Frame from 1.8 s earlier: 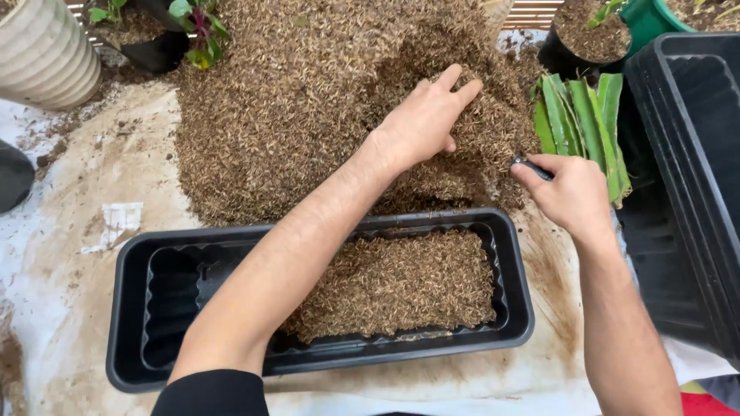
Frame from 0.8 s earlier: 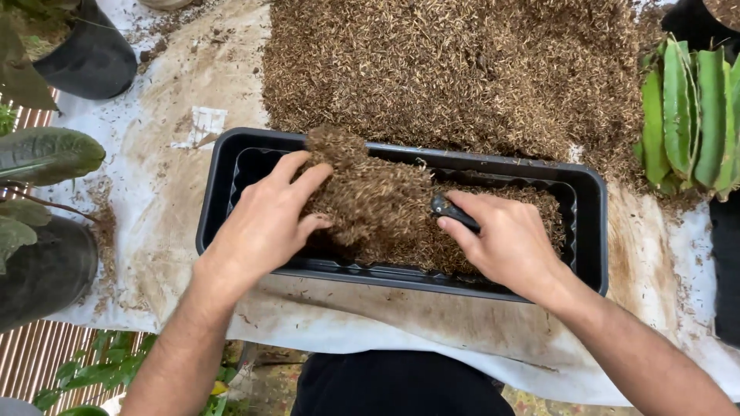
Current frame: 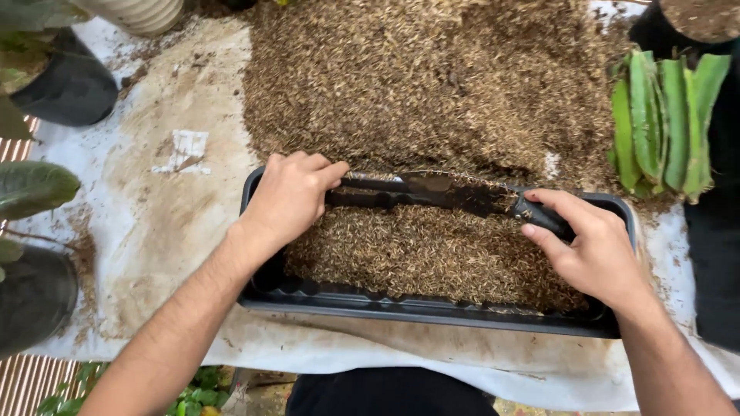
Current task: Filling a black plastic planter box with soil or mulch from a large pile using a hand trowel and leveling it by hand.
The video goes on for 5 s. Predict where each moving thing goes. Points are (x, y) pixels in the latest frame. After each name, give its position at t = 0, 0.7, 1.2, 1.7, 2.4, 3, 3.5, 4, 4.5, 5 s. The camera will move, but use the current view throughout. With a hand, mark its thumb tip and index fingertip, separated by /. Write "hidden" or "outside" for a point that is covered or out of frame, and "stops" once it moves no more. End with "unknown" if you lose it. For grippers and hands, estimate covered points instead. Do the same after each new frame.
black hand trowel: (486, 198) (645, 95) (626, 123) (611, 134) (615, 128) (599, 126) (621, 128) (599, 120) (586, 118) (605, 114)
left hand: (325, 184)/(345, 167) (517, 93)/(518, 70) (524, 122)/(527, 63) (525, 130)/(528, 70) (522, 131)/(522, 76) (522, 126)/(529, 66) (520, 129)/(524, 77) (523, 128)/(535, 65) (525, 120)/(538, 60) (534, 96)/(551, 38)
right hand: (526, 228)/(528, 196) (650, 136)/(673, 126) (628, 155)/(645, 140) (607, 160)/(622, 156) (622, 153)/(639, 143) (598, 149)/(602, 141) (628, 156)/(639, 149) (597, 143)/(599, 138) (580, 134)/(582, 126) (607, 132)/(606, 131)

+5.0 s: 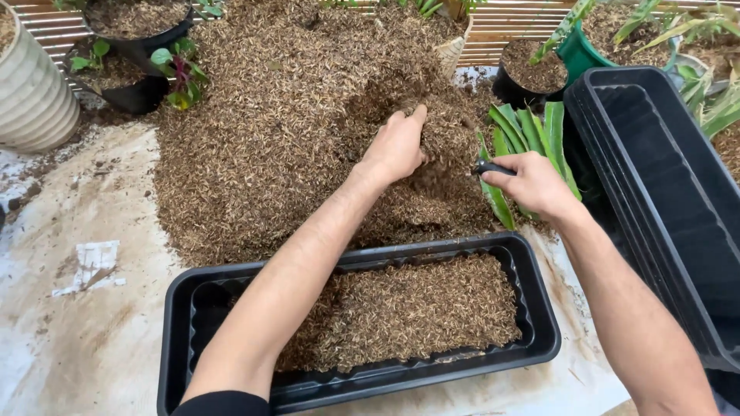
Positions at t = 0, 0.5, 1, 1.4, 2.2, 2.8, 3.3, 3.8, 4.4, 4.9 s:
black hand trowel: (480, 168) (444, 229) (364, 313) (348, 292) (484, 106) (473, 130) (478, 145) (469, 157) (464, 163) (482, 156)
left hand: (422, 160)/(424, 113) (344, 232)/(348, 167) (237, 360)/(252, 300) (244, 324)/(253, 293) (420, 170)/(415, 132) (417, 179)/(412, 129) (418, 175)/(416, 128) (420, 169)/(419, 126) (420, 165)/(419, 126) (426, 151)/(432, 110)
right hand: (485, 182)/(485, 180) (454, 246)/(457, 220) (376, 335)/(372, 294) (389, 311)/(380, 279) (501, 129)/(507, 123) (487, 148)/(489, 142) (483, 167)/(483, 155) (473, 167)/(467, 165) (460, 172)/(458, 178) (487, 167)/(482, 171)

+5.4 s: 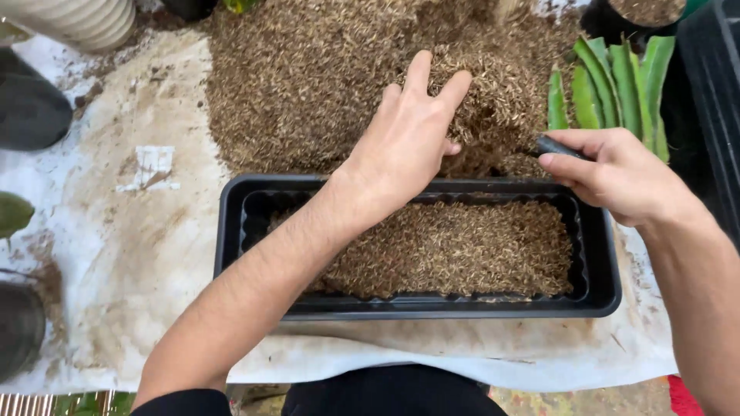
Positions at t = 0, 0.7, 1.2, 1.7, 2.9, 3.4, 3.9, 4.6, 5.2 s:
black hand trowel: (541, 143) (400, 222) (430, 170) (453, 160) (442, 162) (445, 153) (442, 150) stops
left hand: (437, 146)/(462, 78) (298, 264)/(286, 215) (392, 290)/(416, 252) (354, 289)/(380, 246) (264, 256)/(268, 245) (265, 274)/(274, 232) (289, 269)/(311, 231) (357, 276)/(366, 227) (326, 279)/(337, 230)
right hand: (543, 160)/(532, 142) (415, 252)/(404, 205) (476, 208)/(476, 168) (493, 200)/(498, 162) (487, 201)/(490, 162) (487, 195)/(489, 155) (485, 188)/(486, 149) stops

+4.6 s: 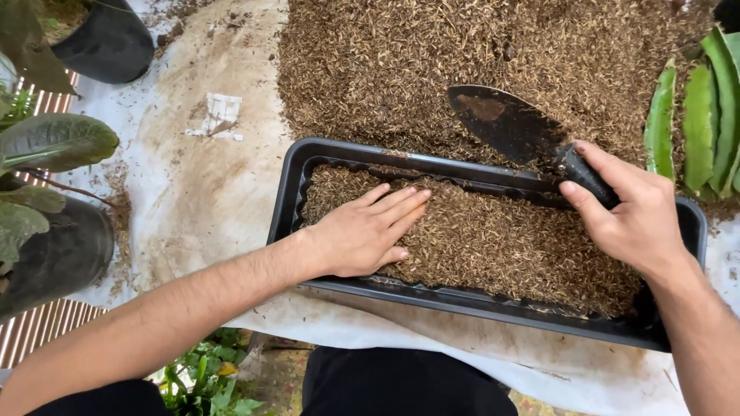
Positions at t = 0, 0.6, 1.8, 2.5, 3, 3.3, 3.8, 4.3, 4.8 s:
black hand trowel: (530, 135) (532, 136) (553, 111) (567, 100) (570, 98) (577, 91) (588, 91) (595, 89) (637, 87)
left hand: (409, 257)/(425, 208) (378, 253)/(397, 206) (488, 276)/(515, 233) (486, 282)/(515, 233) (544, 287)/(572, 250) (551, 300)/(588, 274) (598, 291)/(617, 255) (587, 313)/(627, 299) (591, 305)/(633, 291)
right hand: (568, 186)/(580, 143) (571, 187)/(585, 145) (584, 167)/(606, 123) (591, 159)/(612, 123) (598, 155)/(616, 119) (602, 155)/(627, 114) (609, 155)/(633, 116) (614, 152)/(634, 117) (649, 147)/(666, 114)

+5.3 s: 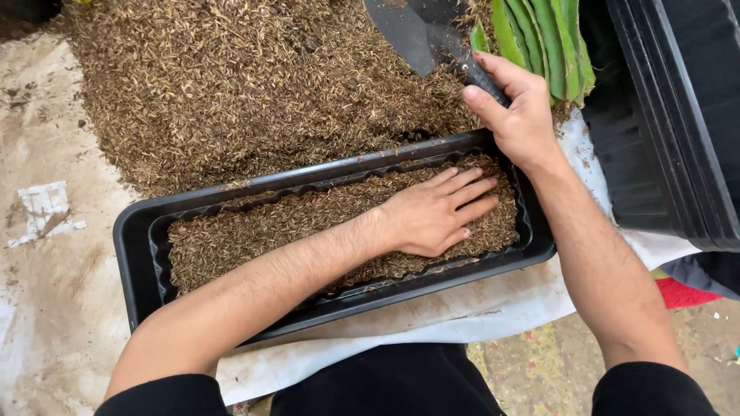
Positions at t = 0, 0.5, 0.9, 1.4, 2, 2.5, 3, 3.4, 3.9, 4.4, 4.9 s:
black hand trowel: (439, 40) (435, 40) (440, 38) (440, 38) (434, 37) (433, 33) (434, 33) (439, 31) (526, 73) (557, 189) (562, 150)
left hand: (472, 236)/(497, 200) (418, 260)/(445, 220) (354, 279)/(380, 232) (296, 287)/(319, 244) (252, 291)/(255, 241) (267, 228)/(241, 171) (390, 202)/(405, 136) (441, 218)/(466, 180) (299, 186)/(303, 155) (301, 181)/(299, 159) (303, 180)/(301, 157)
right hand: (463, 90)/(462, 61) (462, 91)/(467, 58) (463, 90)/(465, 65) (463, 90)/(465, 65) (463, 93)/(466, 67) (464, 92)/(468, 57) (466, 94)/(469, 59) (468, 90)/(474, 51) (630, 136)/(624, 112) (589, 158)/(596, 161) (666, 90)/(620, 132)

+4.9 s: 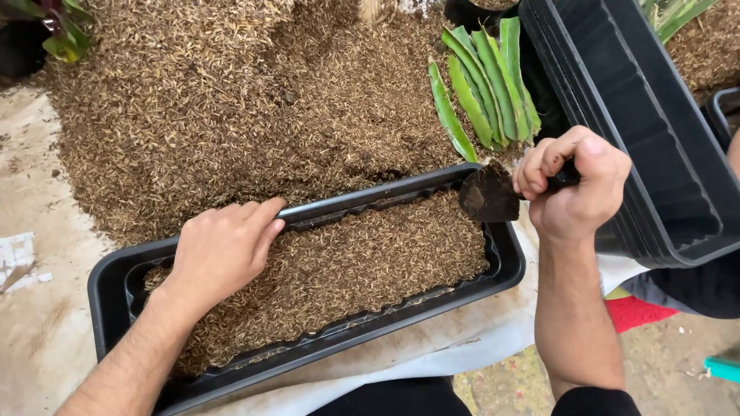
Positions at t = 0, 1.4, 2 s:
black hand trowel: (509, 191) (477, 203) (471, 206)
right hand: (581, 142)/(553, 174) (514, 177)/(497, 170) (533, 178)/(522, 169)

